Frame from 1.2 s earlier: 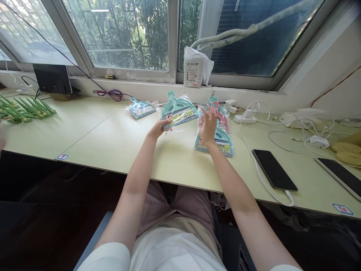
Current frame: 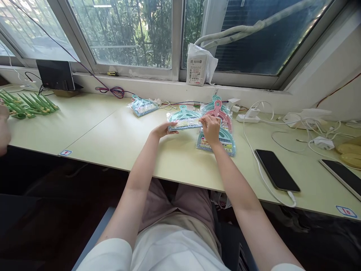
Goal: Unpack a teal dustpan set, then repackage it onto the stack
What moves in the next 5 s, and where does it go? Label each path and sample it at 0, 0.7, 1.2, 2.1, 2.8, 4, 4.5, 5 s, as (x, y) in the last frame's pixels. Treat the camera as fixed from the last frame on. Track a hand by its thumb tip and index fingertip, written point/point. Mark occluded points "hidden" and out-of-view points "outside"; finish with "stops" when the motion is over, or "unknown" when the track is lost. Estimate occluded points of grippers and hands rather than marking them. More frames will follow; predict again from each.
teal dustpan set in clear packaging: (184, 120) (186, 115) (186, 114) (198, 110) (200, 110) (199, 111) (200, 109) (240, 125)
left hand: (178, 123)/(179, 124) (178, 125)/(180, 124) (178, 125)/(181, 122) (186, 115)/(188, 113) (188, 118)/(185, 113) (190, 120)/(180, 113) (186, 113)/(181, 107) (209, 129)/(204, 120)
right hand: (201, 118)/(199, 122) (201, 117)/(199, 120) (198, 117)/(196, 117) (209, 117)/(208, 116) (205, 121)/(212, 117) (204, 118)/(211, 116) (212, 115)/(215, 111) (255, 139)/(257, 131)

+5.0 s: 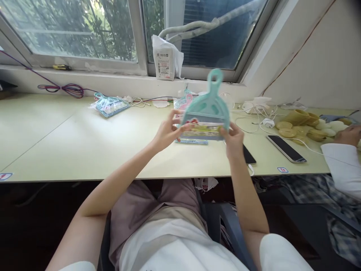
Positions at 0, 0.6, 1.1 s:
teal dustpan set in clear packaging: (206, 117) (203, 134) (196, 130)
left hand: (181, 124)/(175, 115) (181, 136)/(178, 125) unknown
right hand: (219, 127)/(221, 120) (214, 140)/(217, 136) (207, 138)/(209, 133)

